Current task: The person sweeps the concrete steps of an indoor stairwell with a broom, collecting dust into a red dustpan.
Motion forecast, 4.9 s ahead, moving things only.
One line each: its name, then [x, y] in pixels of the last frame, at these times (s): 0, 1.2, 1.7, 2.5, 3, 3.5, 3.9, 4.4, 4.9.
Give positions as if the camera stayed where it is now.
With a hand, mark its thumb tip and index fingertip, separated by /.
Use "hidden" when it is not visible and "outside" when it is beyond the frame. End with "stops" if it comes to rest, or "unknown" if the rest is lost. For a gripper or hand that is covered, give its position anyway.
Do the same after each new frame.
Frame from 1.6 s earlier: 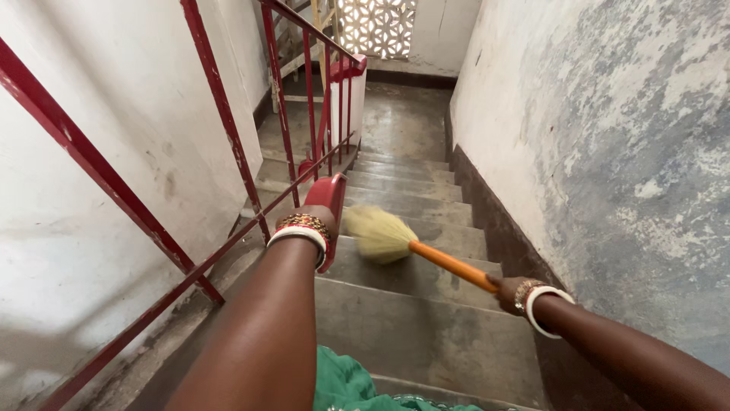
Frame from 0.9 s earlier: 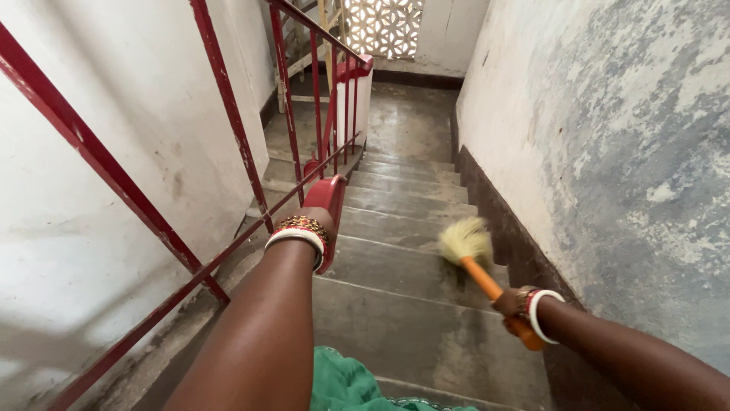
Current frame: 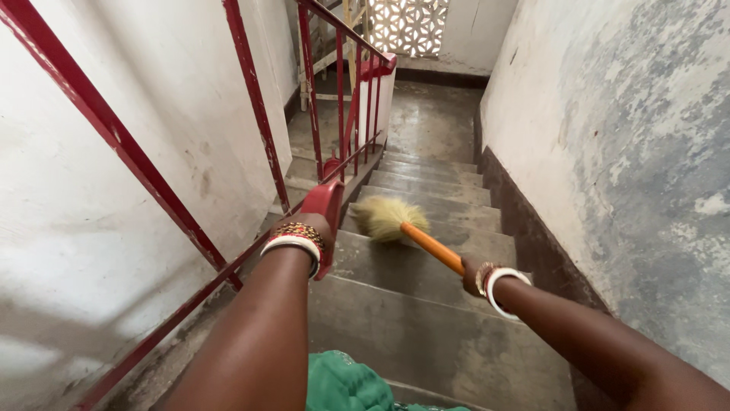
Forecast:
grass broom with orange handle: [416, 235] [541, 278] [447, 262] [503, 258] [542, 276] [445, 256] [502, 261] [499, 277] [422, 249]
red dustpan: [325, 211] [354, 206] [353, 206] [361, 203] [360, 203] [356, 204] [357, 204] [362, 202] [343, 206]
left hand: [335, 227]/[339, 184] [358, 225]/[370, 179] [362, 214]/[371, 183] [366, 222]/[374, 182] [371, 208]/[376, 182] [364, 227]/[374, 182] [364, 230]/[374, 180] [367, 212]/[379, 173] [353, 217]/[360, 186]
right hand: [466, 271]/[469, 269] [557, 316]/[559, 310] [499, 305]/[499, 304] [597, 301]/[579, 281] [558, 320]/[571, 332] [506, 304]/[502, 287] [579, 292]/[557, 277] [517, 314]/[524, 319] [492, 292]/[479, 272]

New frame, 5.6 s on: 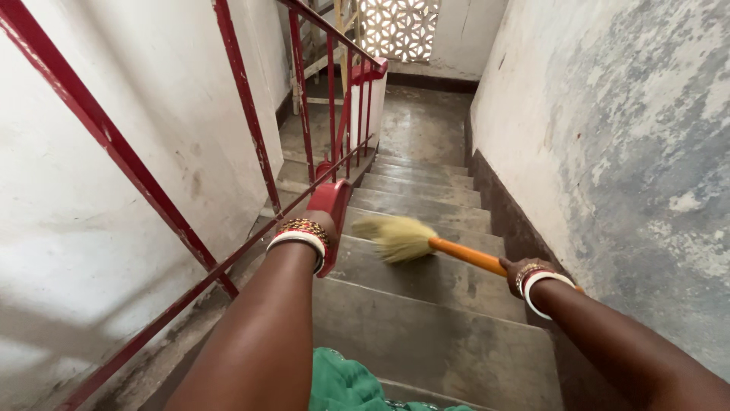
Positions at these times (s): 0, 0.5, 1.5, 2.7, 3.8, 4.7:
grass broom with orange handle: [449, 248] [500, 261] [441, 256] [475, 282] [452, 261] [430, 241]
red dustpan: [332, 209] [339, 209] [356, 204] [358, 204] [354, 197] [337, 197]
left hand: [338, 226]/[344, 191] [343, 231]/[353, 184] [359, 227]/[359, 180] [360, 232]/[360, 196] [357, 228]/[353, 221] [341, 213]/[338, 208]
right hand: [510, 275]/[502, 260] [561, 291]/[574, 295] [530, 290]/[505, 270] [491, 321]/[499, 329] [533, 297]/[518, 276] [503, 288]/[495, 270]

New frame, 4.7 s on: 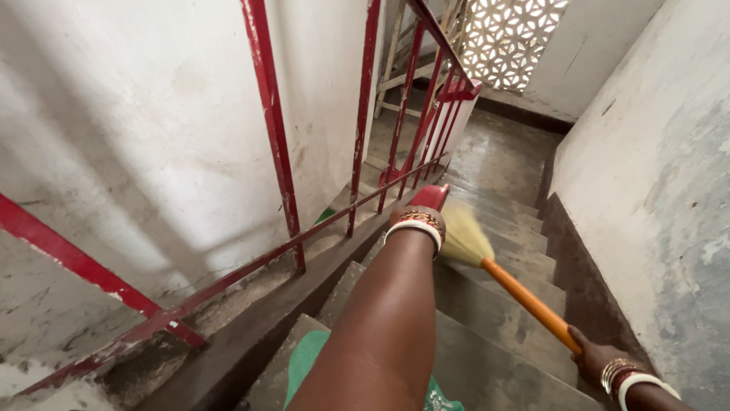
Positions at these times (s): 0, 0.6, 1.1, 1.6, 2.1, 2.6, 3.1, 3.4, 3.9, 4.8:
grass broom with orange handle: [500, 275] [505, 298] [500, 291] [559, 328] [495, 289] [519, 279] [571, 310] [539, 326] [511, 297] [584, 317]
red dustpan: [429, 204] [451, 212] [421, 201] [432, 204] [438, 209] [434, 211] [445, 213] stops
left hand: [430, 220]/[426, 215] [436, 218]/[424, 216] [440, 202]/[430, 213] [437, 205]/[427, 215] [443, 206]/[430, 213] [441, 207]/[424, 211] [442, 232]/[436, 224] [444, 218]/[437, 207] [441, 237]/[437, 222] [448, 231]/[433, 222]
right hand: [568, 348]/[563, 326] [557, 322]/[552, 299] [525, 304]/[523, 288] [522, 313]/[528, 302] [559, 354]/[559, 344] [582, 325]/[592, 331] [606, 361]/[615, 364] [551, 359]/[559, 375] [602, 360]/[596, 348] [645, 376]/[642, 360]

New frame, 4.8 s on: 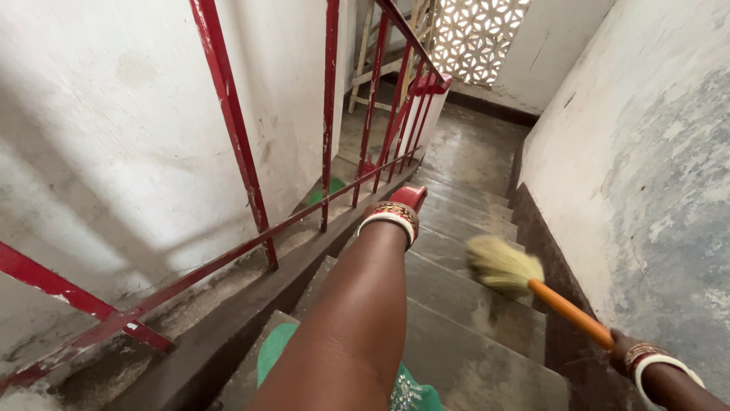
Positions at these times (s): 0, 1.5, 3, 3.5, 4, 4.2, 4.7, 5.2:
grass broom with orange handle: [545, 293] [447, 260] [459, 289] [481, 279] [498, 285] [523, 292] [532, 317] [476, 280]
red dustpan: [408, 202] hidden [424, 213] [425, 215] [431, 218] stops
right hand: [600, 343]/[598, 329] [525, 330]/[512, 304] [481, 342]/[488, 340] [560, 332]/[550, 312] [598, 357]/[581, 332] [608, 344]/[597, 323] [565, 378]/[568, 367] [567, 352]/[550, 322]

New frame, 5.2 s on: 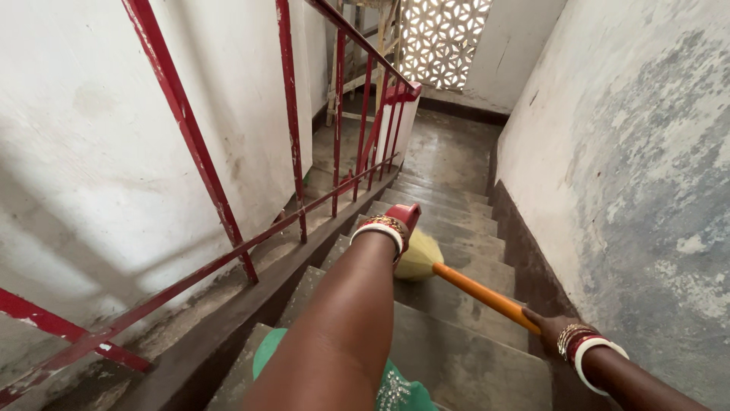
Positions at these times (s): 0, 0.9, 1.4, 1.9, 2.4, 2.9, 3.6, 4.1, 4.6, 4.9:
grass broom with orange handle: [453, 276] [515, 289] [502, 314] [461, 294] [489, 284] [547, 309] [463, 277] [495, 301] [546, 304] [534, 313]
left hand: [409, 238]/[403, 234] [410, 240]/[405, 236] [409, 237]/[404, 233] [412, 233]/[409, 219] [410, 239]/[421, 188] [396, 241]/[404, 201] [400, 256]/[404, 226] [400, 241]/[405, 222] [404, 248]/[403, 231] [412, 247]/[405, 232]
right hand: [542, 337]/[525, 310] [583, 333]/[577, 314] [548, 383]/[554, 368] [559, 360]/[535, 327] [573, 349]/[559, 322] [579, 369]/[577, 358] [554, 336]/[526, 317] [529, 336]/[550, 360] [591, 341]/[595, 335] [579, 342]/[581, 335]

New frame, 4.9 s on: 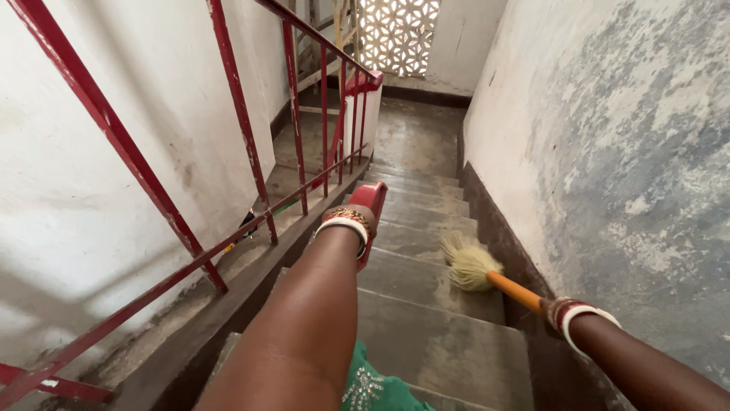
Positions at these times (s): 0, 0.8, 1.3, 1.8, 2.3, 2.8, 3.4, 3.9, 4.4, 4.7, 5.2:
grass broom with orange handle: [504, 284] [440, 259] [456, 262] [478, 276] [410, 253] [416, 237] [428, 240] [503, 268] [424, 271] [411, 250] [416, 243]
red dustpan: [370, 208] [374, 206] [363, 205] [351, 205] [354, 207] [349, 207] [344, 204] [362, 209] [373, 211] stops
left hand: [374, 234]/[367, 220] [374, 239]/[379, 195] [371, 230]/[369, 191] [352, 232]/[358, 197] [354, 234]/[358, 210] [357, 229]/[351, 213] [351, 226]/[355, 192] [361, 230]/[365, 204] [376, 234]/[384, 197] [369, 237]/[379, 211] [365, 250]/[382, 195]
right hand: [546, 306]/[548, 299] [519, 292]/[500, 274] [537, 295]/[518, 278] [496, 318]/[502, 315] [461, 296]/[461, 294] [469, 272]/[464, 260] [495, 272]/[480, 257] [543, 301]/[543, 293] [448, 305]/[451, 306] [491, 289]/[473, 270] [472, 291]/[468, 279]

